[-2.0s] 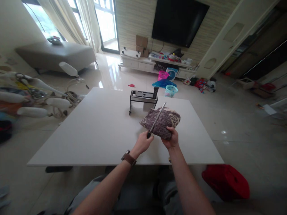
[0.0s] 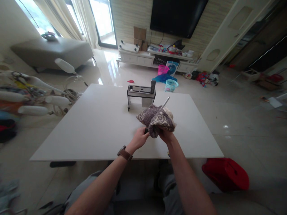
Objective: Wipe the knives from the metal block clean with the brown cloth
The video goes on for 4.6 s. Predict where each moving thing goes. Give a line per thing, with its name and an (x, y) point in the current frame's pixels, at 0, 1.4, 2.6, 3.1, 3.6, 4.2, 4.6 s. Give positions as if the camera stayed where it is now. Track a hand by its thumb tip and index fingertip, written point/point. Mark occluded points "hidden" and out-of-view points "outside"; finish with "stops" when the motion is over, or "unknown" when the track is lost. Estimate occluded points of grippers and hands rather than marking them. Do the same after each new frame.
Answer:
brown patterned cloth: (157, 120) (151, 121) (151, 122) (158, 119) (155, 120) (165, 117) (156, 120)
black-handled sharpening steel: (157, 115) (156, 117) (155, 117) (160, 120) (157, 115) (162, 120) (160, 117)
right hand: (155, 125)/(158, 120) (150, 125)/(154, 117) (150, 125)/(153, 117) (158, 121)/(160, 116) (153, 124)/(154, 119) (165, 119)/(165, 114) (159, 121)/(160, 114)

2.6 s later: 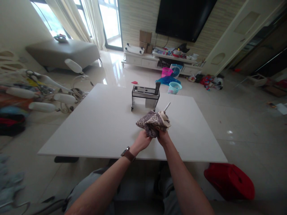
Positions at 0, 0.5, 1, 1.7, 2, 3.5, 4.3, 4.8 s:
brown patterned cloth: (154, 122) (161, 120) (158, 121) (169, 119) (160, 120) (159, 121) (174, 118) (163, 119)
black-handled sharpening steel: (159, 118) (164, 121) (160, 116) (165, 122) (163, 119) (161, 121) (159, 124) (157, 114)
left hand: (152, 134)/(155, 134) (151, 133)/(150, 135) (154, 136)/(148, 138) (154, 136)/(148, 140) (150, 133)/(150, 136) (149, 133)/(148, 135) (144, 131)/(143, 133) (148, 130)/(145, 135)
right hand: (153, 126)/(157, 118) (161, 122)/(163, 117) (157, 124)/(157, 120) (169, 120)/(168, 116) (163, 122)/(163, 115) (159, 122)/(160, 118) (174, 116)/(174, 112) (162, 122)/(163, 120)

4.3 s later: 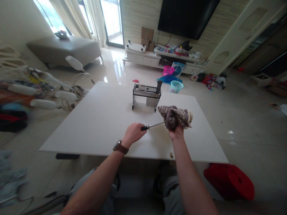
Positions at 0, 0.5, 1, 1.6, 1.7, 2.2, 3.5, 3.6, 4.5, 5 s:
brown patterned cloth: (175, 117) (164, 118) (156, 119) (157, 119) (157, 119) (162, 118) (175, 117) (179, 117) (157, 119) (182, 117)
black-handled sharpening steel: (161, 124) (158, 113) (161, 117) (162, 117) (162, 118) (162, 120) (163, 124) (164, 124) (163, 118) (162, 124)
left hand: (145, 130)/(144, 132) (149, 129)/(146, 134) (154, 132)/(154, 133) (152, 132)/(151, 134) (150, 132)/(150, 133) (149, 131)/(148, 134) (149, 133)/(148, 136) (149, 133)/(148, 136) (150, 132)/(151, 134) (145, 130)/(144, 132)
right hand: (176, 116)/(175, 111) (163, 121)/(164, 119) (156, 123)/(159, 117) (157, 122)/(161, 115) (157, 122)/(162, 114) (162, 119)/(163, 116) (176, 117)/(176, 114) (178, 116)/(178, 114) (160, 121)/(163, 114) (182, 117)/(182, 114)

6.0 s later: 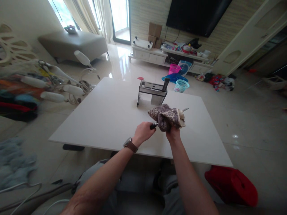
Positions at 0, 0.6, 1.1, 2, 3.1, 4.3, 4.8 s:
brown patterned cloth: (167, 117) (186, 117) (165, 117) (179, 117) (160, 118) (183, 117) (172, 116)
right hand: (169, 118)/(172, 113) (186, 116)/(186, 112) (162, 120)/(166, 114) (180, 117)/(181, 113) (162, 120)/(165, 115) (184, 116)/(185, 114) (172, 118)/(173, 115)

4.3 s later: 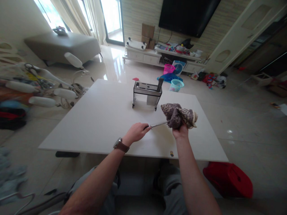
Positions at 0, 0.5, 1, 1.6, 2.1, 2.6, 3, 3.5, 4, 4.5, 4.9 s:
brown patterned cloth: (178, 116) (168, 116) (158, 118) (158, 119) (157, 119) (157, 119) (157, 119) (157, 120) (169, 116) (177, 116) (156, 119)
black-handled sharpening steel: (163, 123) (163, 117) (163, 117) (163, 116) (162, 116) (162, 116) (162, 116) (162, 116) (163, 121) (161, 121) (163, 115)
right hand: (179, 116)/(180, 113) (168, 118)/(169, 115) (159, 120)/(163, 113) (158, 121)/(162, 114) (157, 121)/(162, 114) (157, 121)/(162, 114) (157, 122)/(162, 113) (159, 119)/(164, 112) (171, 117)/(174, 113) (177, 116)/(177, 113) (155, 122)/(161, 114)

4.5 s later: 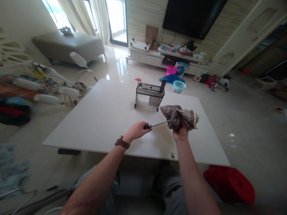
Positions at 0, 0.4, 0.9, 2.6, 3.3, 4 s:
brown patterned cloth: (179, 117) (159, 120) (161, 120) (159, 121) hidden hidden
black-handled sharpening steel: (164, 122) (165, 116) (166, 118) (165, 118) (167, 124) (163, 116)
right hand: (179, 117)/(180, 115) (158, 122)/(164, 115) (163, 120)/(169, 113) (161, 121)/(164, 115) unknown

